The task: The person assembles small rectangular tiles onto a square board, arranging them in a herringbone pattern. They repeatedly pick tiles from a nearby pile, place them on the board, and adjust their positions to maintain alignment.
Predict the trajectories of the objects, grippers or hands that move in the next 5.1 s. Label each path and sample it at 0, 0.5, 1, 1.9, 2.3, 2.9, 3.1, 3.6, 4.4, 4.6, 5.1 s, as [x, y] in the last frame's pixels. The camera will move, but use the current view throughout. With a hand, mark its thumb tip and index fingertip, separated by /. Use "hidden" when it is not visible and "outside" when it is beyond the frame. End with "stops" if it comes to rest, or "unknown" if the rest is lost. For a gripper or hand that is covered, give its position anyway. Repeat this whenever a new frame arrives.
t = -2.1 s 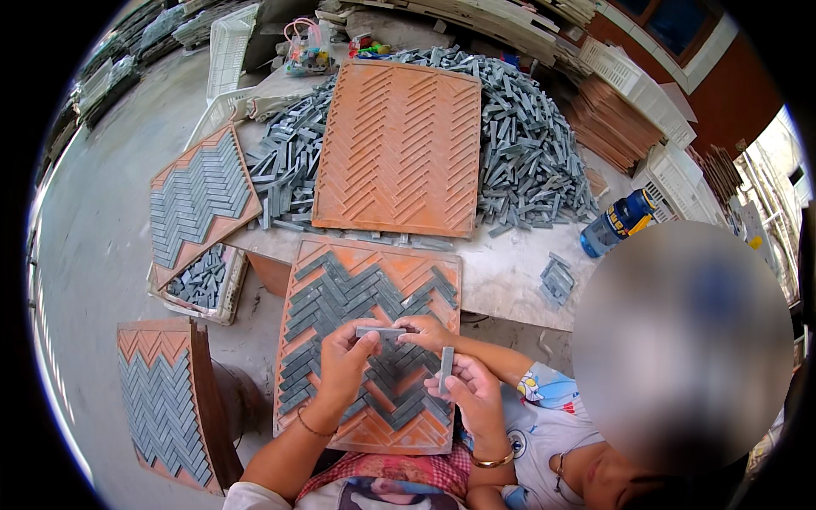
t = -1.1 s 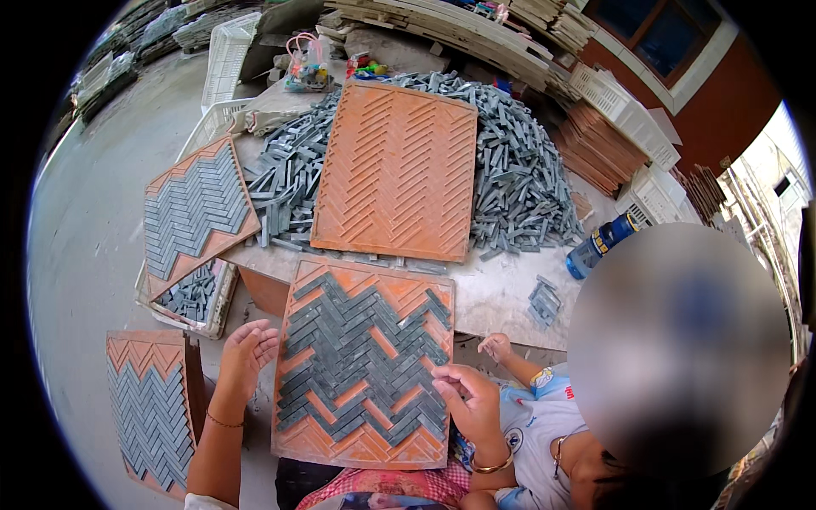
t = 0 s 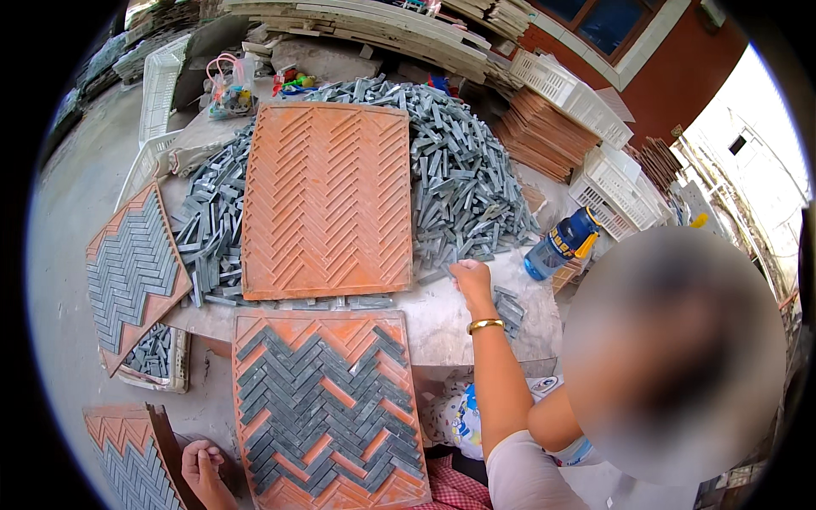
bunch of gray tiles: hidden hidden [445, 268] [309, 481] [328, 485] [328, 466] [339, 462] [340, 435] [332, 461] [330, 464] [324, 460]
left hand: [199, 447]/[204, 444] [210, 443]/[216, 438] [245, 446]/[253, 439] [298, 467]/[311, 457] [326, 484]/[340, 461] [337, 477]/[351, 463] [346, 473]/[360, 463] [352, 435]/[351, 424] [340, 454]/[344, 452] stops
right hand: [448, 265]/[451, 267] [436, 255]/[448, 250] [438, 289]/[437, 281] [433, 336]/[430, 332] [474, 289]/[474, 287] [426, 259]/[434, 247] [421, 259]/[428, 241] [415, 373]/[426, 353] [433, 256]/[437, 249] [453, 257]/[444, 250] [469, 249]/[466, 247]

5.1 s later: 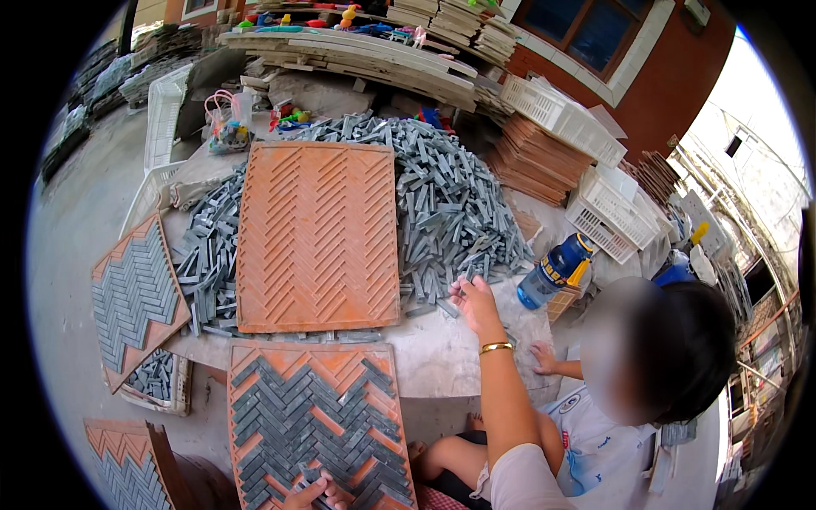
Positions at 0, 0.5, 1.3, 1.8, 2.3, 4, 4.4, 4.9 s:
bunch of gray tiles: [314, 484] [306, 481] [298, 481] [294, 485] [302, 496] outside outside outside
left hand: [324, 477]/[330, 482] [318, 475]/[324, 481] [311, 475]/[314, 484] [298, 465]/[307, 465] [299, 489]/[306, 475] outside outside outside/[333, 509]
right hand: [459, 282]/[457, 280] [438, 287]/[447, 284] [427, 216]/[433, 234] [412, 234]/[420, 243] [325, 490]/[322, 476] [399, 442]/[406, 434] [381, 474]/[387, 463] outside

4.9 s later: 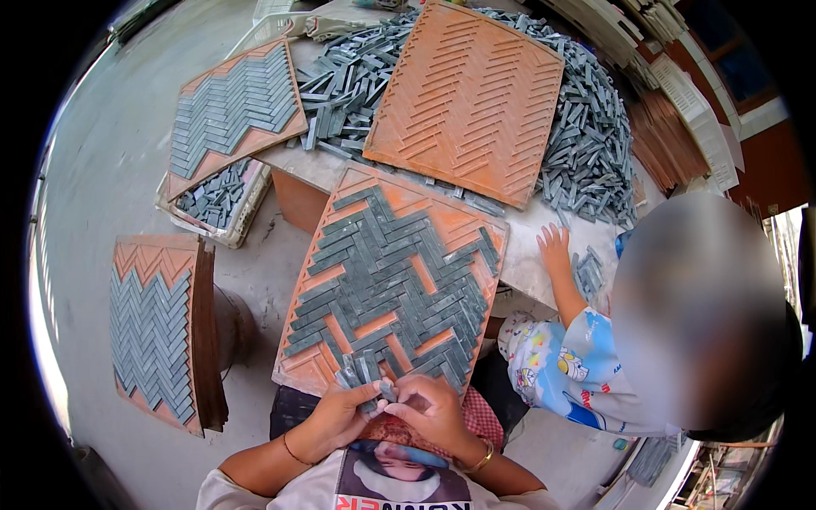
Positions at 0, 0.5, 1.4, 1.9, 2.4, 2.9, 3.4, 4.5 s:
bunch of gray tiles: [363, 380] [336, 373] [363, 384] [332, 385] [344, 389] [358, 397] stops
gray rectangular tile: [389, 394] [446, 343] [430, 354] stops
gray rectangular tile: hidden hidden [387, 389] [404, 361] [395, 357] stops
gray rectangular tile: hidden hidden hidden hidden hidden [383, 399] [467, 413] [443, 384]
left hand: [378, 383]/[382, 376] [350, 375]/[354, 364] [381, 389]/[380, 378] [346, 379]/[349, 373] [357, 394]/[366, 373] [371, 404]/[379, 378] [372, 403]/[370, 390] [371, 405]/[367, 394]
right hand: [390, 405]/[398, 392] [464, 343]/[457, 337] [387, 403]/[400, 390] [409, 376]/[418, 365] [405, 368]/[413, 355] [395, 416]/[397, 401] [456, 407]/[460, 400] [448, 401]/[453, 396]

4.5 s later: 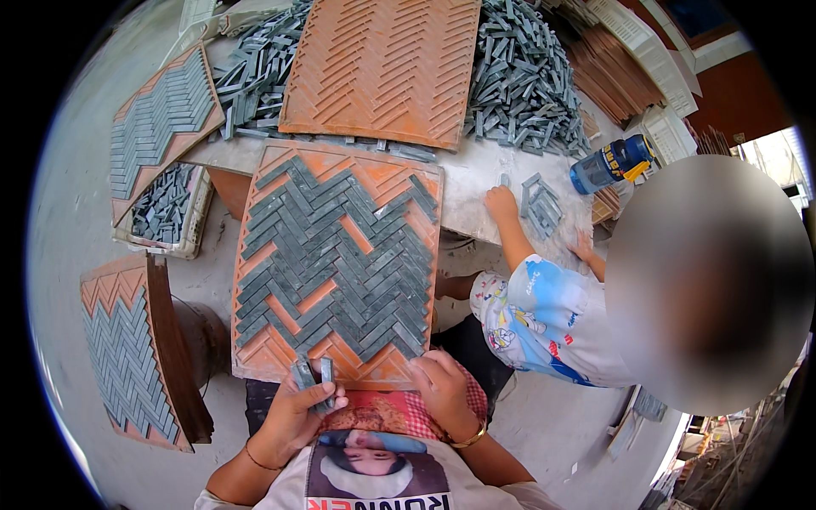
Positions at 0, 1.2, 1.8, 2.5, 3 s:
bunch of gray tiles: [314, 381] [314, 378] [311, 378] [318, 375] [273, 363]
gray rectangular tile: [408, 349] [410, 342] [410, 343] [393, 387] [341, 335]
left hand: [329, 384]/[324, 372] [330, 380]/[325, 369] [329, 379]/[324, 368] [335, 374]/[331, 367] [283, 356]/[292, 337]
right hand: [418, 367]/[421, 360] [420, 359]/[431, 350] [424, 360]/[427, 350] [406, 372]/[406, 366] [303, 332]/[299, 312]

